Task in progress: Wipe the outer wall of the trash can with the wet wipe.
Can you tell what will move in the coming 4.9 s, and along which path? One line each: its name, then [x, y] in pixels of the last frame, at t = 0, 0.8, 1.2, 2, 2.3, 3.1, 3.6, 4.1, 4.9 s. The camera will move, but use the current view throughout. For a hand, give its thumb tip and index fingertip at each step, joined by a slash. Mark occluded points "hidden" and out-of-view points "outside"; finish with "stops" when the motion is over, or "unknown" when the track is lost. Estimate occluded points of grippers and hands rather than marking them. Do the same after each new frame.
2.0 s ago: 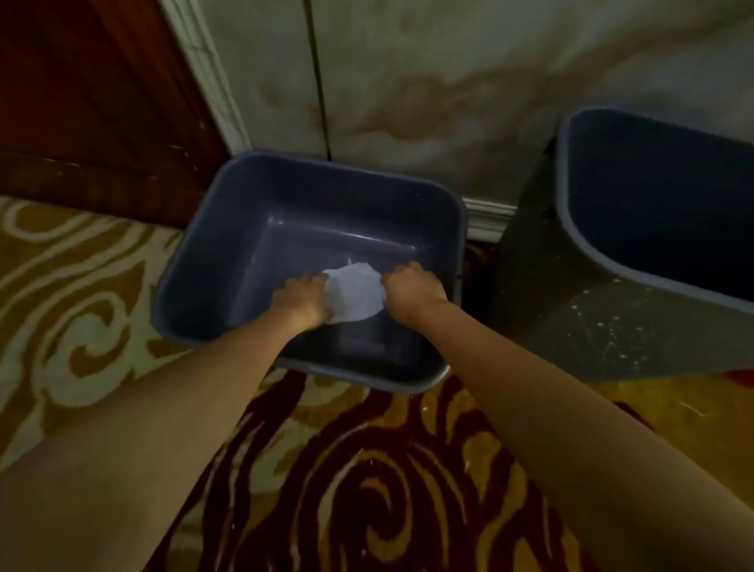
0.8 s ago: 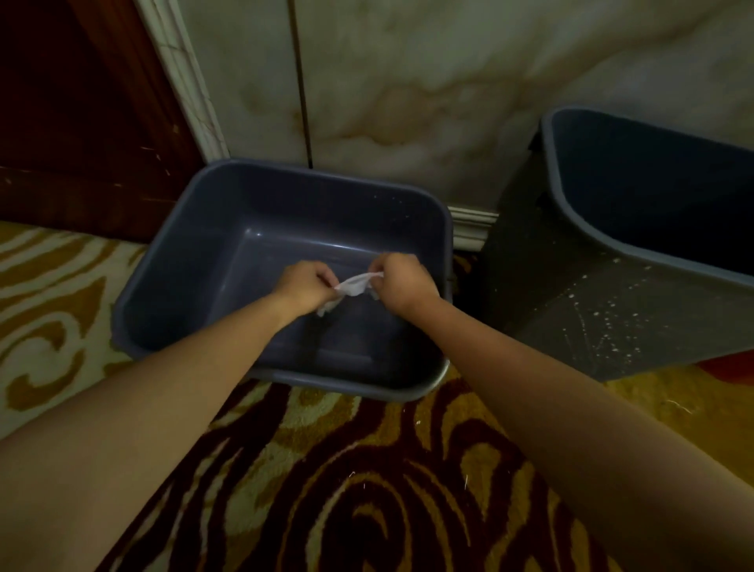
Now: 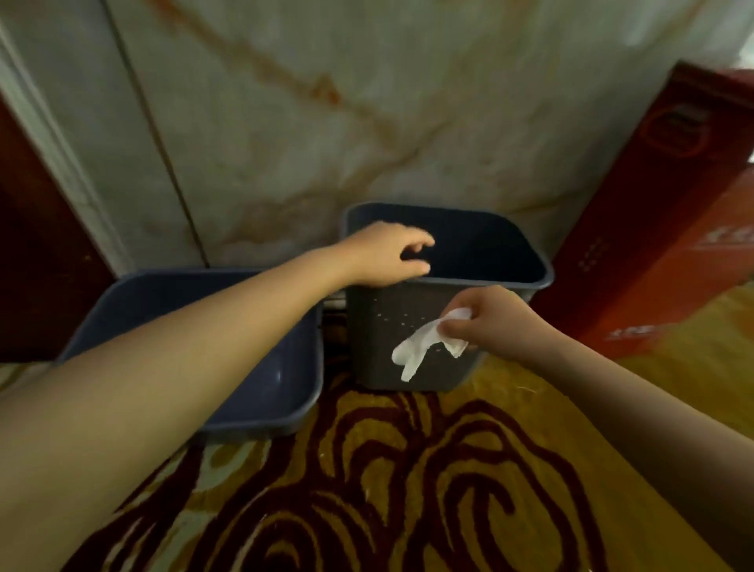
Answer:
white wet wipe: [429, 341] [554, 268] [451, 253] [521, 280] [536, 274] [436, 286] [525, 347] [449, 303] [487, 267]
gray plastic trash can: [434, 295] [448, 334] [456, 342] [453, 316] [448, 302] [465, 325] [443, 334] [448, 340] [467, 342]
left hand: [428, 263]/[435, 240] [426, 246]/[422, 260] [413, 260]/[422, 270] [401, 263]/[403, 273] [401, 249]/[404, 263] [409, 262]/[419, 278] [425, 261]/[418, 264] [442, 259]/[444, 268] [472, 263]/[481, 272]
right hand: [436, 323]/[436, 323] [581, 251]/[575, 249] [443, 263]/[433, 256] [510, 297]/[524, 264] [525, 287]/[543, 254] [431, 311]/[435, 269] [514, 352]/[530, 330] [438, 325]/[453, 286] [477, 285]/[489, 249]

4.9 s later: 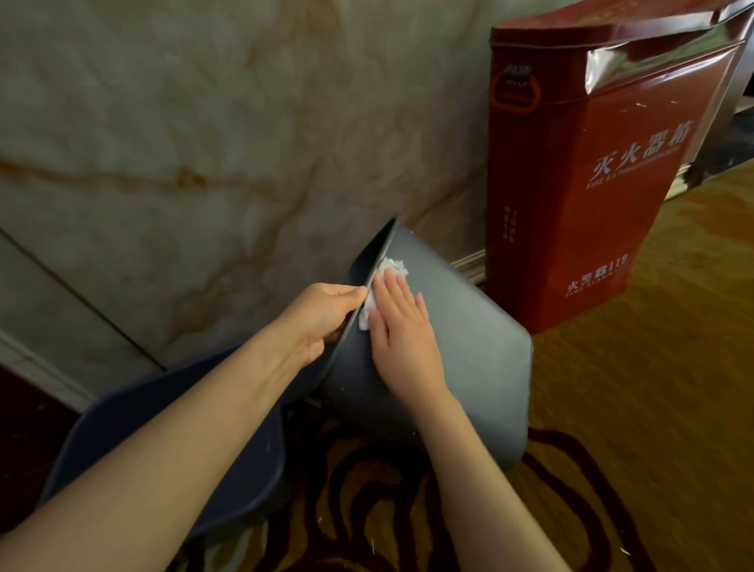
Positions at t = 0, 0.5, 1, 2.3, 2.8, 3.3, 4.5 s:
white wet wipe: [381, 287] [358, 330] [506, 358] [453, 312] [467, 316] [400, 358] [360, 251]
gray plastic trash can: [424, 351] [424, 354] [408, 355] [396, 377] [393, 374] [397, 369] [387, 344]
left hand: [365, 288]/[379, 292] [354, 292]/[369, 308] [353, 289]/[343, 313] [342, 345]/[361, 330] [342, 348]/[364, 329] [349, 325]/[365, 309] [347, 278]/[356, 250]
right hand: [376, 307]/[378, 268] [350, 355]/[350, 311] [499, 367]/[506, 344] [456, 325]/[455, 308] [471, 317]/[472, 305] [393, 378]/[400, 341] [359, 281]/[361, 235]

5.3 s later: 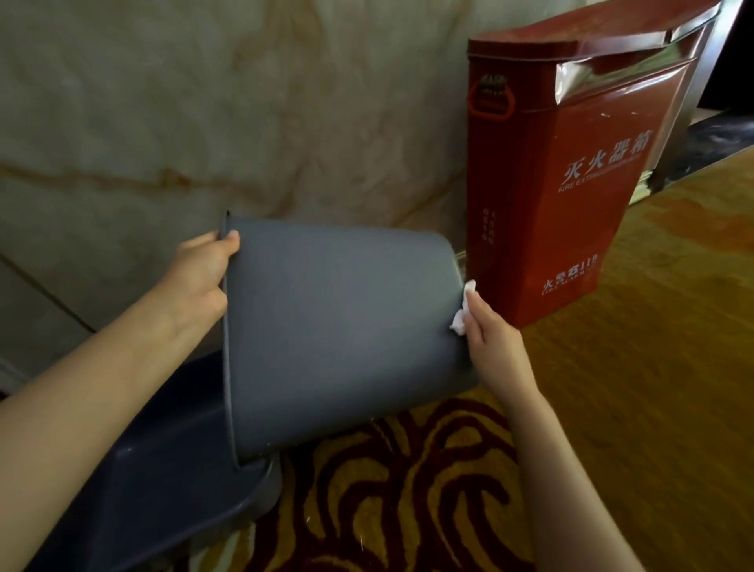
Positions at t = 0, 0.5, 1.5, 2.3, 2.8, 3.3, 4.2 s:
white wet wipe: [463, 309] [330, 366] [346, 287] [380, 341] [329, 286] [486, 348] [376, 302]
gray plastic trash can: [342, 328] [333, 307] [357, 356] [347, 365] [379, 319] [377, 328] [378, 336]
left hand: [242, 230]/[249, 224] [207, 229]/[211, 232] [328, 285]/[336, 253] [323, 259]/[333, 273] [310, 248]/[338, 263] [317, 267]/[339, 273] [300, 284]/[319, 282]
right hand: [468, 309]/[469, 280] [328, 416]/[321, 363] [352, 319]/[347, 265] [379, 355]/[393, 308] [333, 303]/[330, 251] [485, 347]/[498, 326] [370, 320]/[381, 269]

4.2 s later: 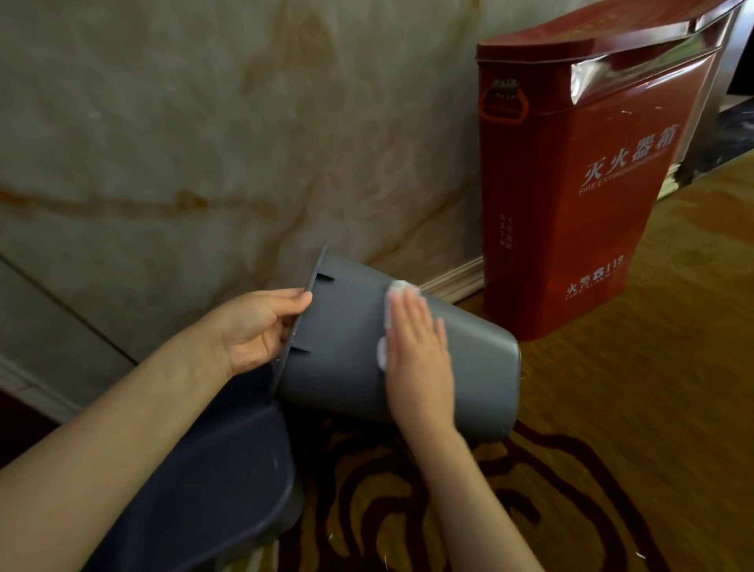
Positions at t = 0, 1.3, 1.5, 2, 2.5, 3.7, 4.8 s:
white wet wipe: [392, 316] [533, 382] [507, 332] [415, 330] [422, 353] [418, 379] [354, 348]
gray plastic trash can: [395, 351] [395, 336] [394, 337] [402, 352] [398, 363] [378, 366] [356, 385]
left hand: [315, 301]/[334, 298] [332, 265]/[338, 266] [331, 270]/[337, 272] [310, 237]/[339, 275] [344, 251]/[345, 268] [324, 315]/[343, 317] [296, 365]/[317, 347]
right hand: [387, 335]/[396, 283] [545, 392]/[552, 368] [512, 339]/[521, 316] [412, 347]/[413, 307] [421, 378]/[425, 333] [415, 388]/[408, 364] [353, 363]/[348, 341]

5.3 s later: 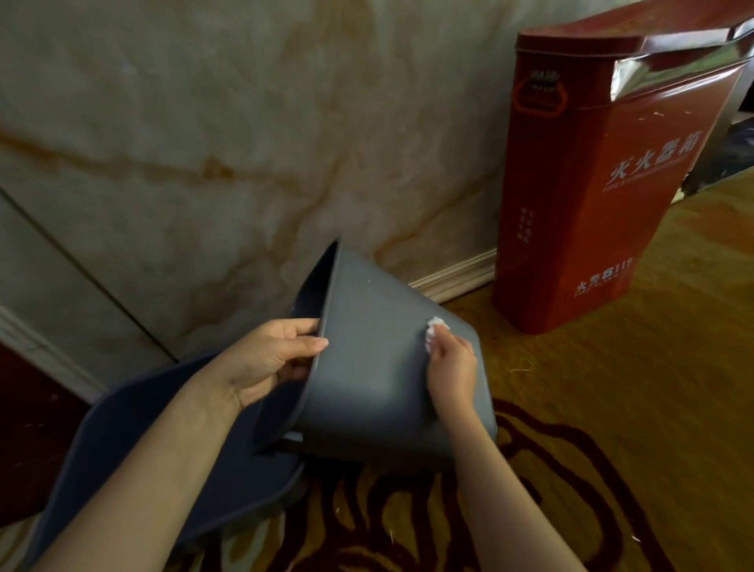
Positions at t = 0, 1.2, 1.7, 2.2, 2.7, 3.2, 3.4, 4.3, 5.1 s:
white wet wipe: [434, 333] [379, 246] [477, 369] [466, 400] [520, 371] [450, 295] [453, 311] [406, 292] [368, 257]
gray plastic trash can: [377, 366] [391, 349] [378, 374] [382, 370] [393, 331] [394, 350] [395, 351] [397, 319] [405, 322]
left hand: [328, 345]/[348, 328] [358, 275]/[372, 274] [354, 287]/[369, 289] [360, 285]/[374, 287] [332, 248]/[351, 243] [312, 346]/[327, 330] [315, 232]/[345, 265] [347, 251]/[364, 264] [340, 265]/[366, 276]
right hand: [436, 337]/[426, 333] [382, 273]/[380, 244] [480, 369]/[470, 364] [460, 416]/[461, 389] [524, 372]/[532, 359] [456, 299]/[452, 282] [454, 324]/[453, 302] [402, 304]/[402, 280] [363, 266]/[365, 247]

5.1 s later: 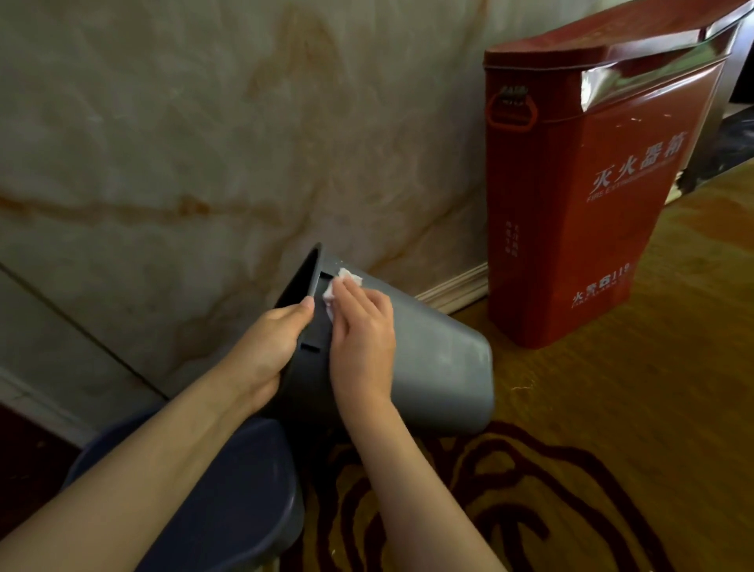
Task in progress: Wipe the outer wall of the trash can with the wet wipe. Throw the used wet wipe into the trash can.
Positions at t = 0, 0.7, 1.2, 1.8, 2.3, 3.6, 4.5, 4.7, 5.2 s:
white wet wipe: [339, 289] [386, 280] [434, 327] [419, 311] [328, 346] [377, 390] [521, 405] [458, 362] [453, 366]
gray plastic trash can: [383, 354] [377, 369] [374, 366] [381, 362] [390, 359] [394, 354] [374, 401] [378, 405] [361, 413]
left hand: [312, 298]/[338, 309] [296, 328]/[323, 332] [299, 325]/[324, 328] [314, 312]/[337, 319] [330, 307]/[347, 309] [344, 298]/[360, 294] [280, 377]/[304, 350] [263, 390]/[277, 391] [389, 426]/[394, 412]
right hand: [334, 299]/[336, 279] [394, 280]/[387, 269] [445, 328]/[438, 315] [427, 311]/[420, 297] [324, 367]/[327, 333] [379, 404]/[374, 386] [522, 401]/[518, 390] [459, 357]/[452, 350] [444, 346]/[441, 340]

